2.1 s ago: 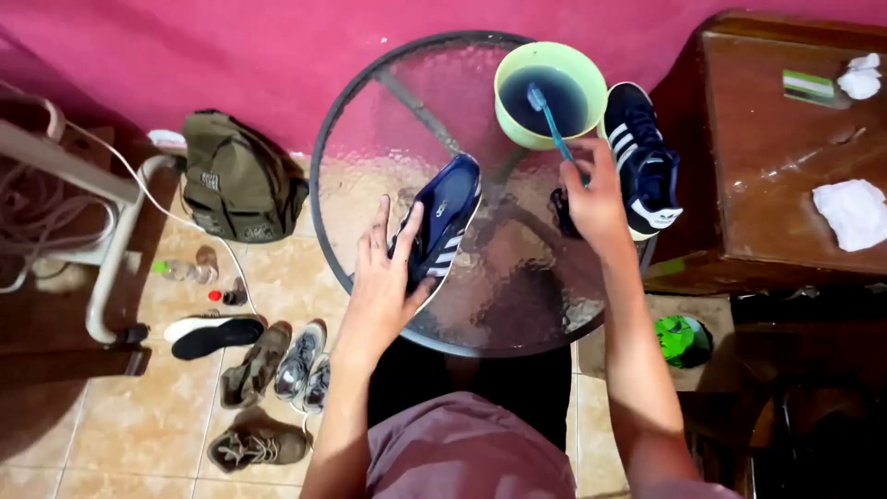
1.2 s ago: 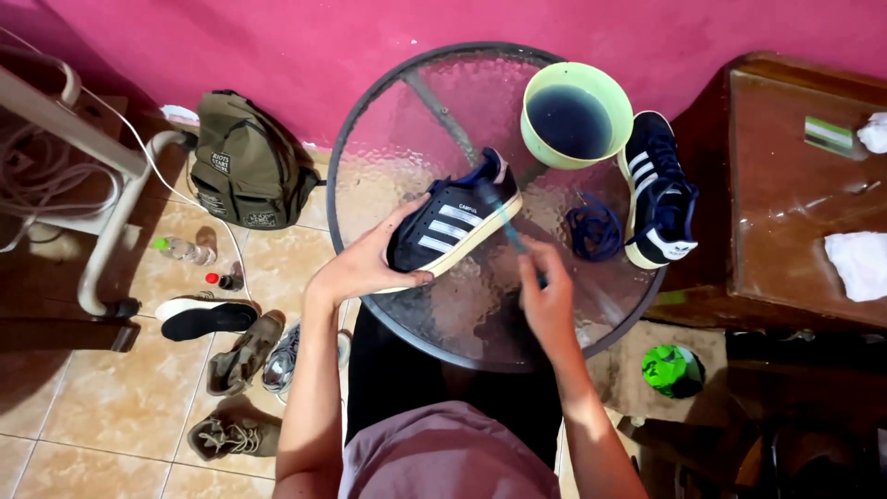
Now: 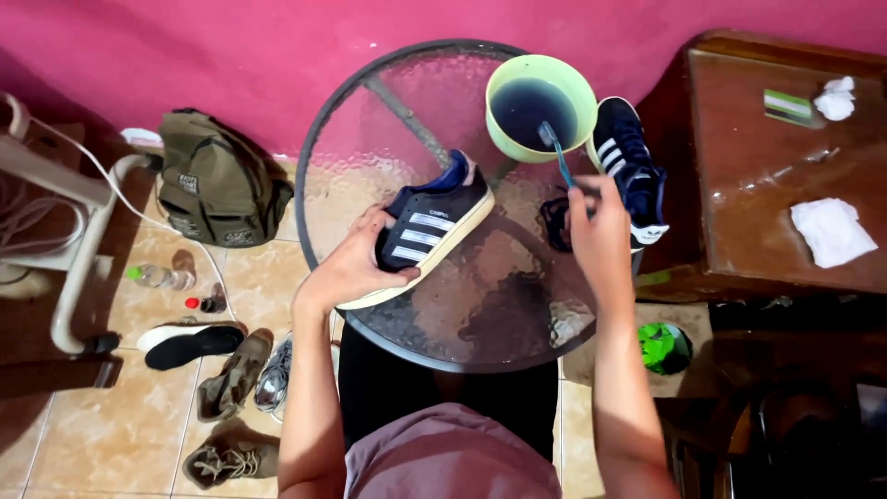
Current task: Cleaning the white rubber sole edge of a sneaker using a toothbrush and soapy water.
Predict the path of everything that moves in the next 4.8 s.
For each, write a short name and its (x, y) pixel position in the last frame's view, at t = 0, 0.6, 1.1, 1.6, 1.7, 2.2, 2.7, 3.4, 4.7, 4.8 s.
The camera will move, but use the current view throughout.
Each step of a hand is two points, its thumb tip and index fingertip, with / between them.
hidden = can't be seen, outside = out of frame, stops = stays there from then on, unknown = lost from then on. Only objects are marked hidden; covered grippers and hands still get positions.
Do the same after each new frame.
blue toothbrush: (565, 169) (574, 144) (564, 169) (556, 185) (549, 194) (469, 255) (461, 260) (469, 257) (486, 253) (508, 217)
right hand: (572, 193)/(572, 183) (581, 166)/(581, 158) (575, 192)/(572, 180) (568, 208)/(565, 197) (561, 219)/(559, 207) (488, 276)/(480, 256) (475, 278)/(464, 260) (485, 281)/(477, 263) (501, 269)/(497, 254) (517, 240)/(514, 224)

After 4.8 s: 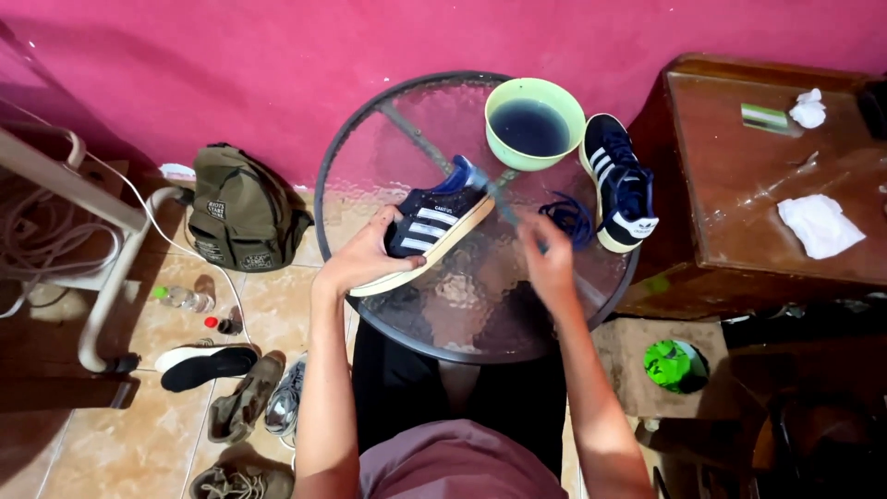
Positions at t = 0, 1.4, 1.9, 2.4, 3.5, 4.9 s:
blue toothbrush: (506, 211) (473, 240) (472, 237) (490, 239) (474, 260) (466, 251)
right hand: (515, 231)/(511, 217) (485, 257)/(479, 240) (486, 252)/(480, 237) (504, 254)/(499, 243) (487, 275)/(480, 260) (475, 258)/(469, 246)

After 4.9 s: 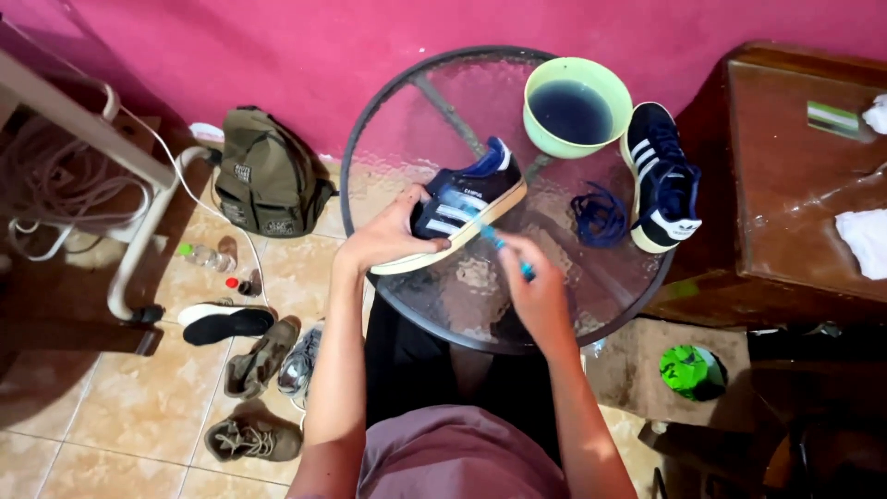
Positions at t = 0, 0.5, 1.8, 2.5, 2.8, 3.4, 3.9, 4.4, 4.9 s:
blue toothbrush: (493, 238) (491, 215) (496, 244) (471, 262) (492, 248) (498, 248) (488, 245) (490, 248) (478, 252)
right hand: (503, 247)/(497, 233) (503, 231)/(500, 217) (505, 255)/(501, 238) (487, 273)/(482, 257) (502, 267)/(498, 250) (510, 264)/(502, 250) (497, 260)/(491, 248) (497, 268)/(491, 255) (494, 264)/(484, 253)

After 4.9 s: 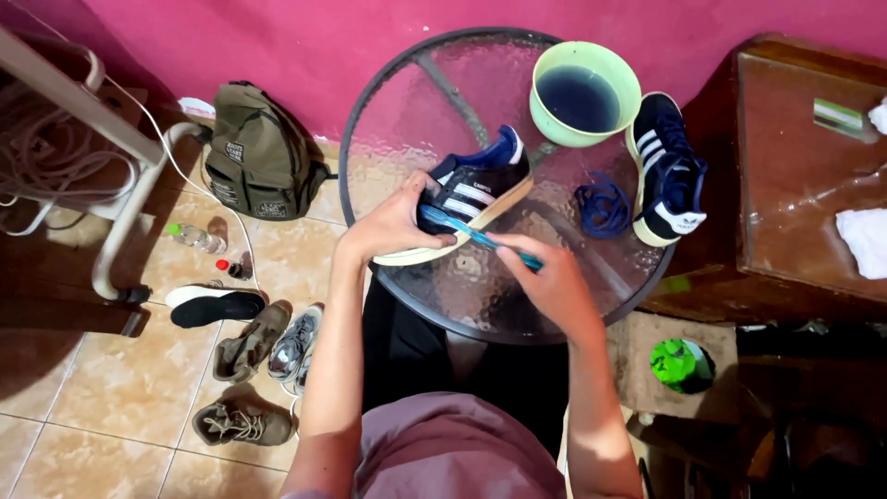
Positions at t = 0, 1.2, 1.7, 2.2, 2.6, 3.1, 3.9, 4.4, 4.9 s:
blue toothbrush: (481, 238) (510, 210) (507, 220) (494, 227) (488, 232) (486, 244) (500, 228) (493, 238) (493, 226)
right hand: (497, 251)/(487, 240) (526, 227)/(516, 210) (523, 232)/(515, 221) (506, 241)/(500, 227) (501, 250)/(496, 236) (497, 254)/(489, 243) (510, 242)/(504, 228) (504, 252)/(498, 238) (505, 243)/(497, 228)

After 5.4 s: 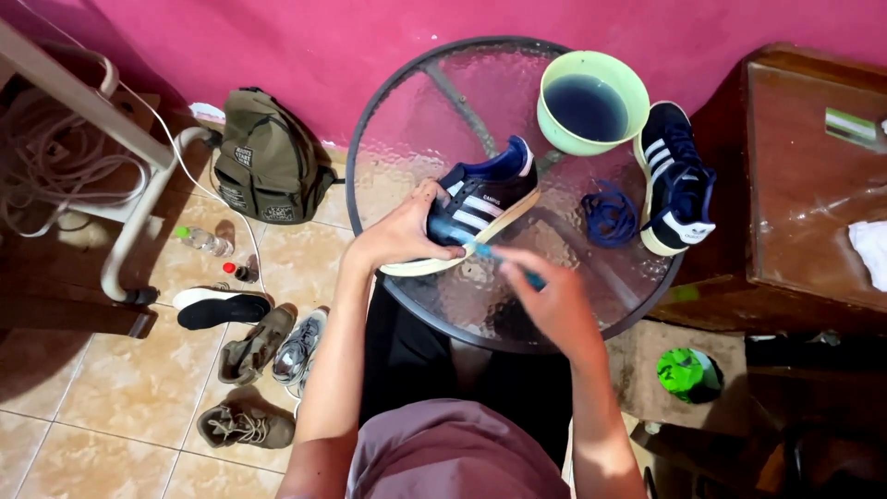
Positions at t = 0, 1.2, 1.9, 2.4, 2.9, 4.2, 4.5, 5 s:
blue toothbrush: (485, 251) (559, 202) (536, 230) (516, 239) (520, 232) (487, 253) (493, 242) (503, 232)
right hand: (496, 270)/(493, 256) (567, 225)/(564, 211) (544, 256)/(540, 239) (527, 253)/(523, 239) (532, 251)/(526, 237) (526, 252)/(518, 235) (507, 262)/(499, 250) (516, 250)/(509, 238)

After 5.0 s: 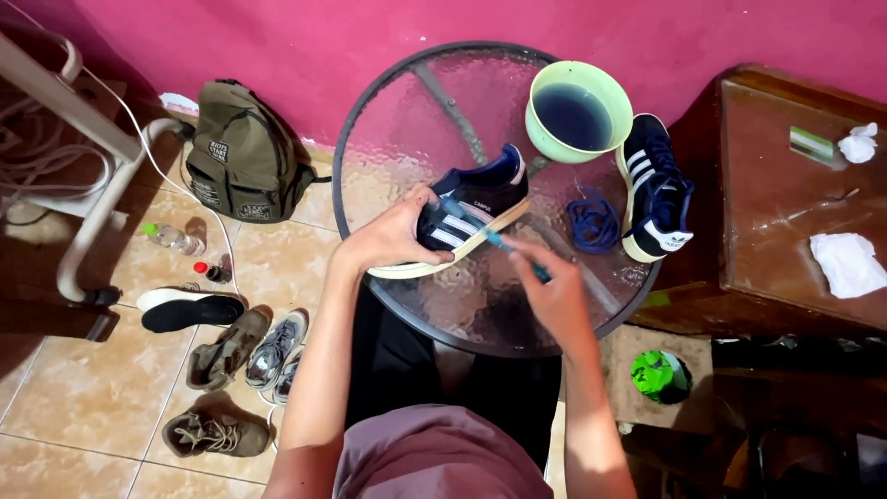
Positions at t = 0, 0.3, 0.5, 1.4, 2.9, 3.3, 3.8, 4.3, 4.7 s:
navy sneaker with white stripes, unlaced: (462, 216) (462, 216) (461, 213) (461, 193) (472, 172) (470, 168) (470, 170) (476, 180) (484, 190)
blue toothbrush: (495, 238) (500, 245) (498, 253) (614, 135) (493, 231) (492, 227) (510, 214) (519, 218) (536, 215)
left hand: (450, 266)/(443, 211) (448, 265)/(443, 210) (445, 261)/(440, 208) (407, 249)/(418, 194) (436, 227)/(427, 199) (436, 226)/(427, 205) (434, 234)/(429, 201) (438, 245)/(437, 202) (459, 199)/(470, 178)
right hand: (507, 256)/(500, 244) (513, 261)/(506, 250) (512, 270)/(507, 257) (630, 142)/(629, 142) (508, 249)/(503, 234) (509, 248)/(503, 234) (521, 237)/(520, 218) (526, 234)/(525, 221) (552, 239)/(550, 223)

